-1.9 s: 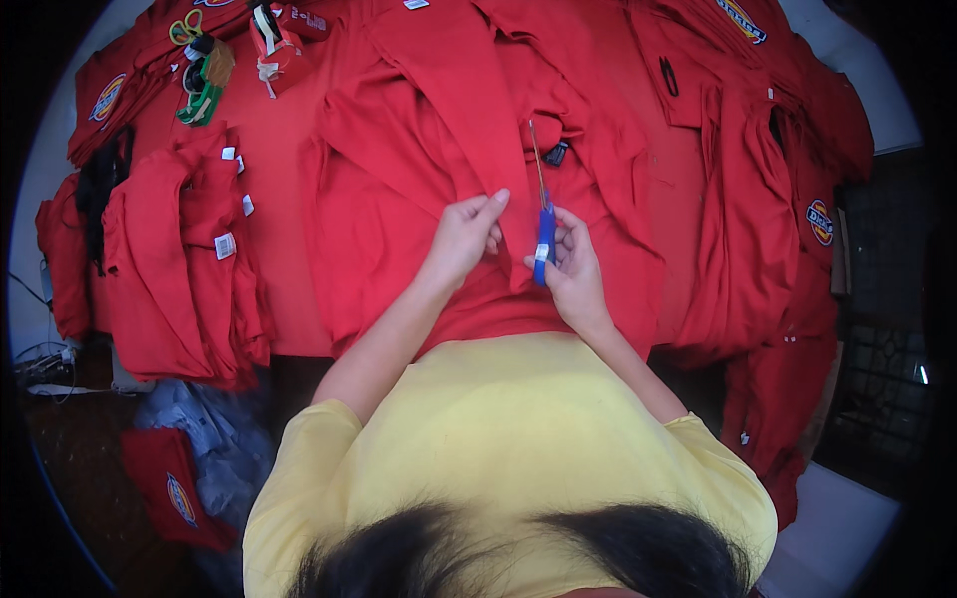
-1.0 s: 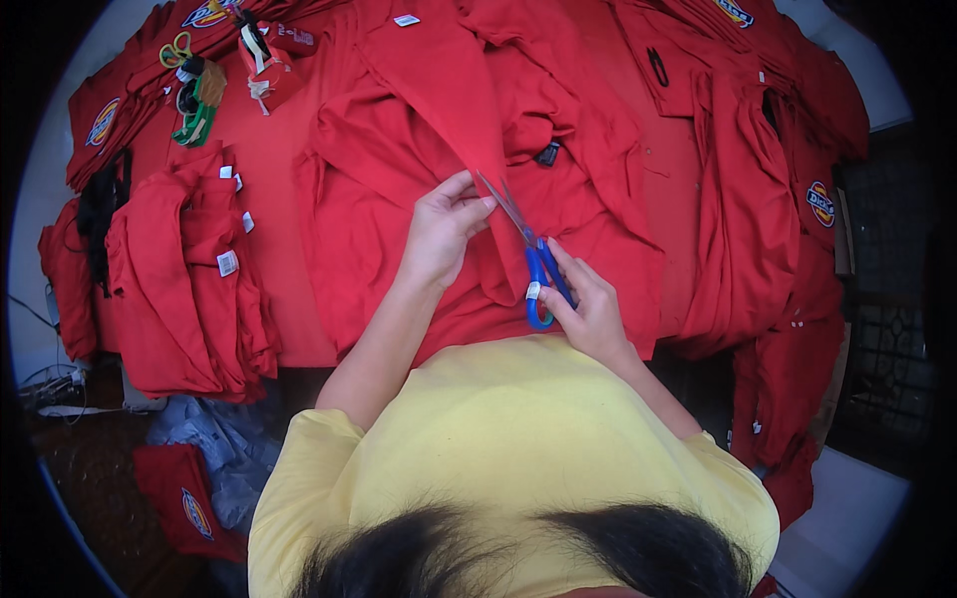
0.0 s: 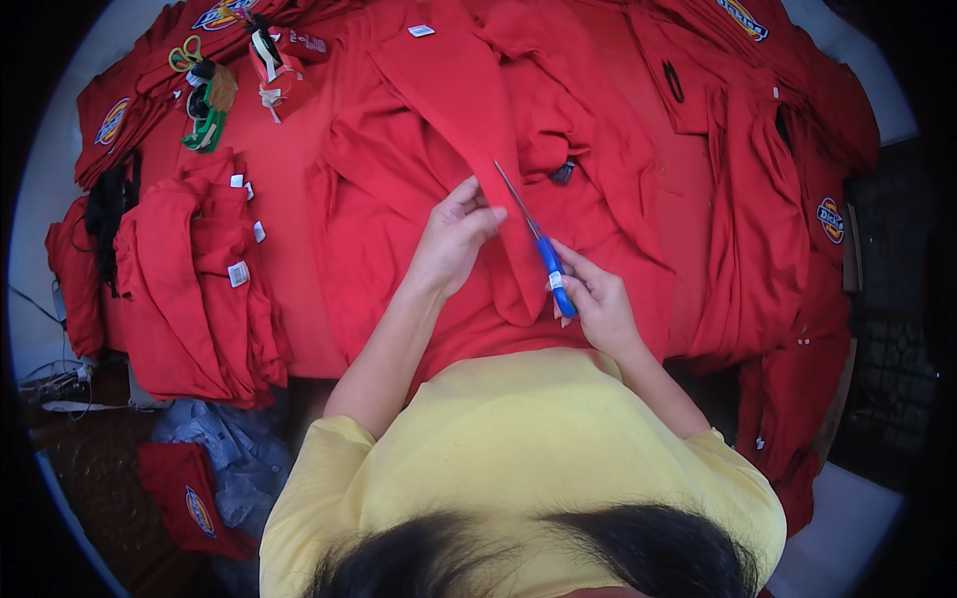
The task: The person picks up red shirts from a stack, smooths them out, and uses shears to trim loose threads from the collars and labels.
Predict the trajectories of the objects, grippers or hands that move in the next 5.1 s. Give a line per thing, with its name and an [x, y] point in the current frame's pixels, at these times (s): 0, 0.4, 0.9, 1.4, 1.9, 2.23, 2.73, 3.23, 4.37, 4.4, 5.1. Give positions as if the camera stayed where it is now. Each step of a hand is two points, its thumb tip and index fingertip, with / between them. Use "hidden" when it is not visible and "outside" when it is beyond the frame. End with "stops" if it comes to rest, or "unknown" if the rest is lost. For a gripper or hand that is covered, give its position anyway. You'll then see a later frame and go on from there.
blue-handled scissors: [543, 244] [535, 218] [528, 207] [523, 202] [686, 104] [687, 108] stops
red T-shirt: [481, 172] [479, 162] [476, 161] [477, 162] [474, 167] [472, 166] [486, 161] [518, 184] [435, 390] [399, 423] [470, 503]
left hand: [503, 214]/[499, 169] [500, 192]/[499, 151] [489, 178]/[486, 138] [481, 177]/[477, 142] [485, 192]/[477, 172] [460, 169]/[471, 168] [457, 101]/[453, 89] [632, 326]/[646, 309] [361, 338]/[400, 307] [337, 346]/[375, 314] [282, 565]/[299, 536]
right hand: [557, 281]/[554, 246] [549, 258]/[550, 221] [546, 245]/[544, 205] [545, 234]/[534, 202] [689, 110]/[690, 108] [672, 101]/[672, 93] [532, 205]/[528, 197] [692, 303]/[692, 294] [541, 372]/[549, 352] [542, 364]/[550, 343] [651, 452]/[667, 422]

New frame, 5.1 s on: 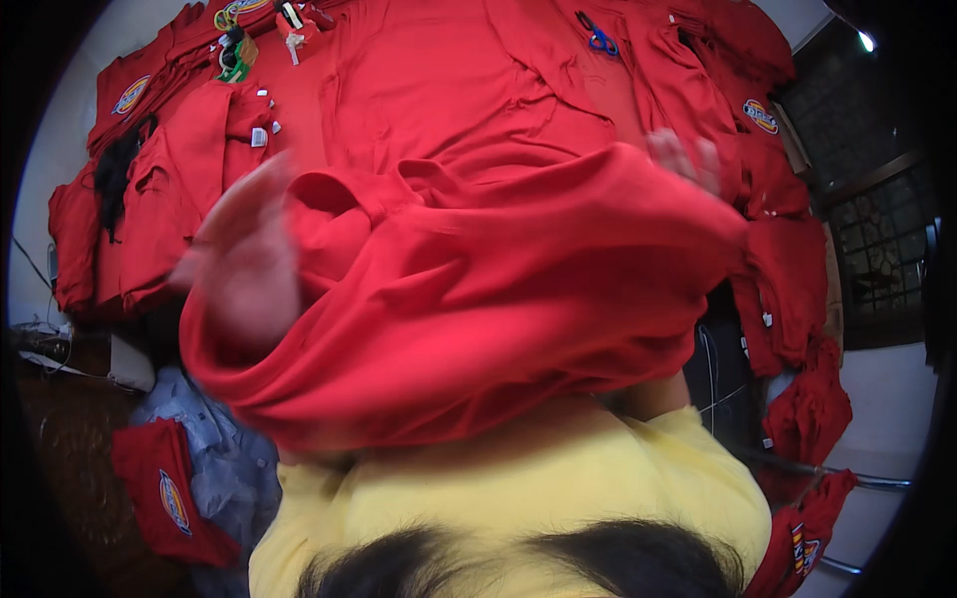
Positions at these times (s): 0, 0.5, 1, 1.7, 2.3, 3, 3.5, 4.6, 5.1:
red T-shirt: [464, 292] [464, 310] [514, 295] [671, 107] stops
red T-shirt: [456, 82] [456, 82] [456, 82] [456, 82] [437, 27] [434, 20] [431, 1] outside [435, 21]
left hand: [218, 306]/[264, 215] [396, 270]/[428, 274] [521, 313]/[525, 299] [355, 166]/[336, 174] [279, 233]/[279, 237] [345, 54]/[349, 48] [335, 39]/[322, 36] [353, 66]/[352, 53] [414, 144]/[406, 124]
right hand: [629, 192]/[631, 169] [564, 271]/[532, 271] [555, 298]/[553, 266] [649, 6]/[656, 8] [582, 106]/[583, 104] [514, 39]/[507, 34] [515, 35]/[512, 25] [536, 46]/[537, 38] [510, 125]/[506, 112]

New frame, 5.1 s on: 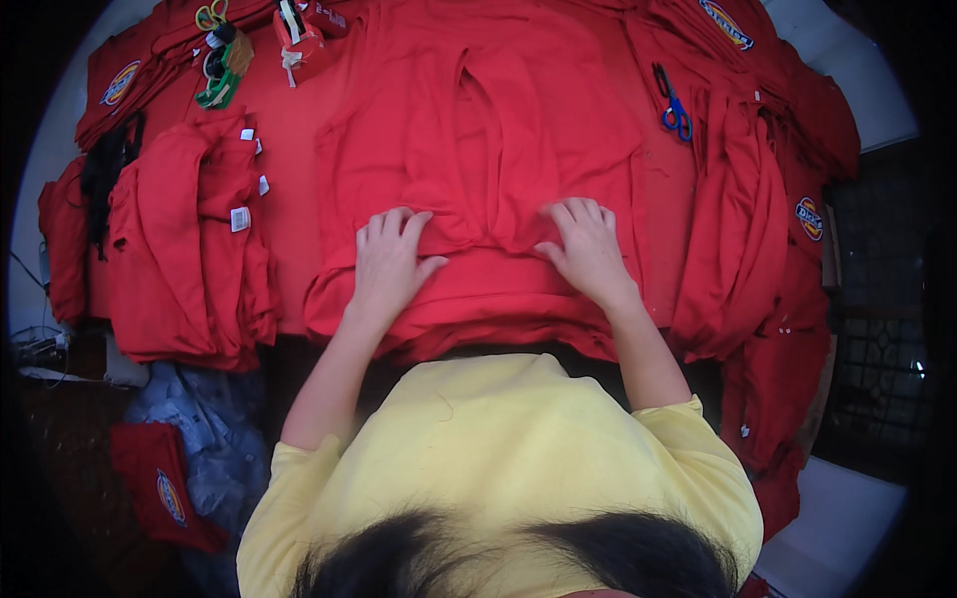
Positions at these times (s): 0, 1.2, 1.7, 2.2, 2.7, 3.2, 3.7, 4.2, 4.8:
red T-shirt: [481, 164] [470, 110] [448, 150] [461, 117] [489, 124] [474, 116] [446, 117] [458, 160] [460, 120]
left hand: [432, 252]/[425, 223] [285, 188]/[282, 180] [289, 239]/[299, 225] [282, 214]/[295, 224] [266, 205]/[283, 218] [281, 203]/[292, 223] [280, 205]/[292, 213] [300, 271]/[289, 247] [326, 214]/[327, 209]
right hand: [551, 245]/[551, 225] [632, 172]/[638, 176] [673, 212]/[663, 187] [642, 193]/[641, 164] [666, 194]/[666, 174] [625, 166]/[634, 163] [645, 175]/[648, 166] [661, 236]/[653, 224] [649, 157]/[647, 160]

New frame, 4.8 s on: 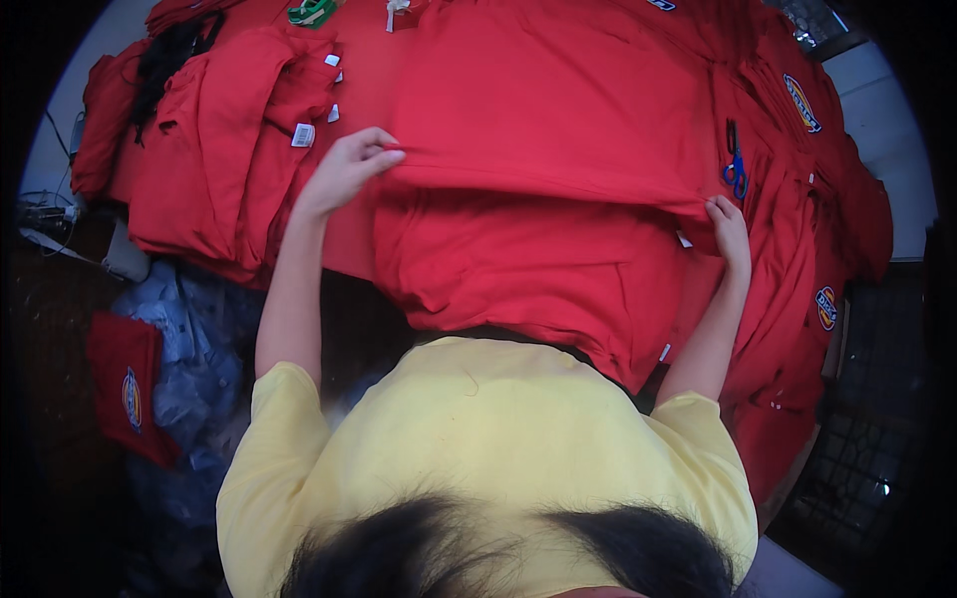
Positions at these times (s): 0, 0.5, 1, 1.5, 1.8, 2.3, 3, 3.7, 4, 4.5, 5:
blue-handled scissors: [736, 166] [736, 166] [736, 166] [736, 166] [736, 166] [736, 166] [737, 160] [734, 181] [635, 231] [600, 243] [594, 245]
red T-shirt: [546, 112] [549, 114] [552, 114] [556, 120] [570, 110] [634, 168] [568, 159] [592, 154] [593, 158] [592, 149] [592, 147]
left hand: [394, 158]/[395, 154] [403, 179]/[423, 150] [399, 176]/[418, 152] [427, 163]/[437, 152] [556, 185]/[553, 173] [368, 115]/[385, 116] [519, 260]/[527, 251] [579, 131]/[583, 126] [596, 154]/[602, 139] [580, 180]/[587, 155] [580, 189]/[580, 146]
right hand: [702, 201]/[699, 203] [690, 195]/[688, 195] [693, 197]/[690, 195] [649, 185]/[650, 176] [582, 191]/[584, 182] [809, 255]/[809, 250] [722, 157]/[731, 156] [727, 185]/[738, 178] [630, 260]/[646, 220] [592, 281]/[620, 236] [592, 282]/[612, 239]

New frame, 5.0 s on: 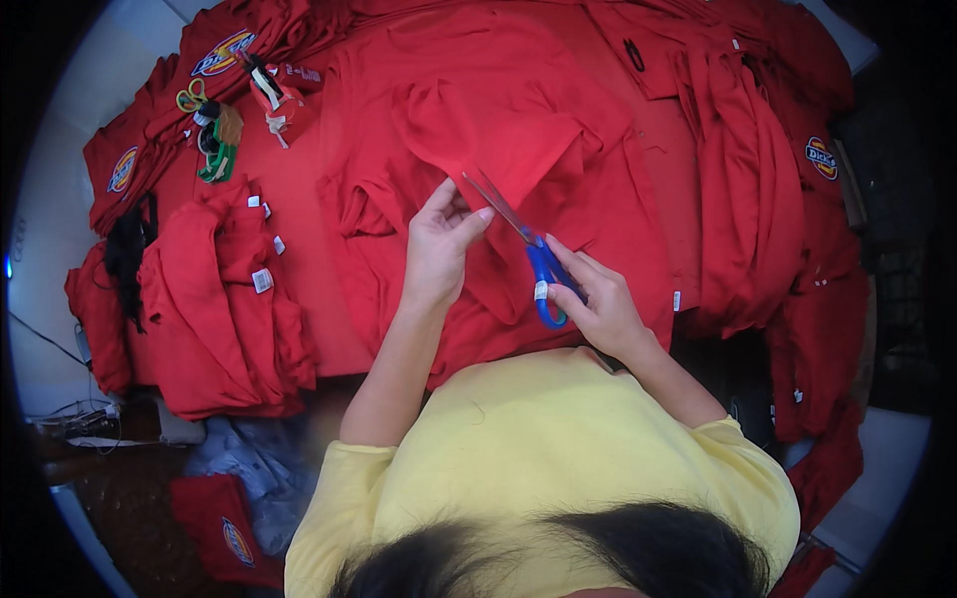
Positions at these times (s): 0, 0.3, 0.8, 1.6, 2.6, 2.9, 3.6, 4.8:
blue-handled scissors: [538, 251] [537, 244] [523, 246] [573, 163] [662, 102] stops
red T-shirt: [486, 164] [488, 167] [481, 175] [470, 192] [489, 211] [546, 212] [483, 406] [546, 375]
left hand: [493, 211]/[477, 169] [499, 224]/[480, 174] [480, 223]/[467, 176] [407, 196]/[401, 163] [512, 222]/[497, 202] [444, 183]/[455, 173] [380, 474]/[389, 440] [446, 461]/[446, 441]
right hand: [552, 288]/[553, 236] [554, 282]/[551, 233] [547, 283]/[536, 233] [599, 189]/[582, 164] [614, 177]/[587, 170] [745, 278]/[743, 265] [496, 387]/[491, 353] [604, 463]/[599, 449]

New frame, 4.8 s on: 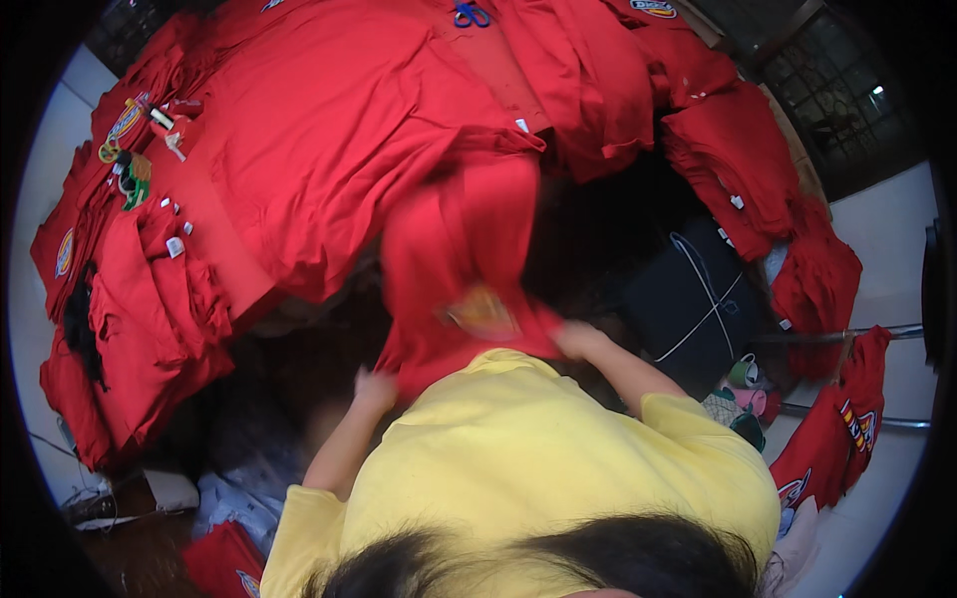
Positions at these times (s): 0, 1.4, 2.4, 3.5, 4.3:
red T-shirt: [464, 277] outside stops
red T-shirt: [344, 135] [373, 128] [375, 148] [362, 207] [394, 168]
left hand: [396, 396]/[392, 379] [553, 152]/[555, 151] [252, 216]/[243, 236] [250, 249]/[247, 255] [337, 223]/[327, 210]
right hand: [562, 342]/[552, 332] [450, 24]/[438, 19] [533, 108]/[540, 108] [248, 96]/[253, 97] [362, 65]/[354, 64]

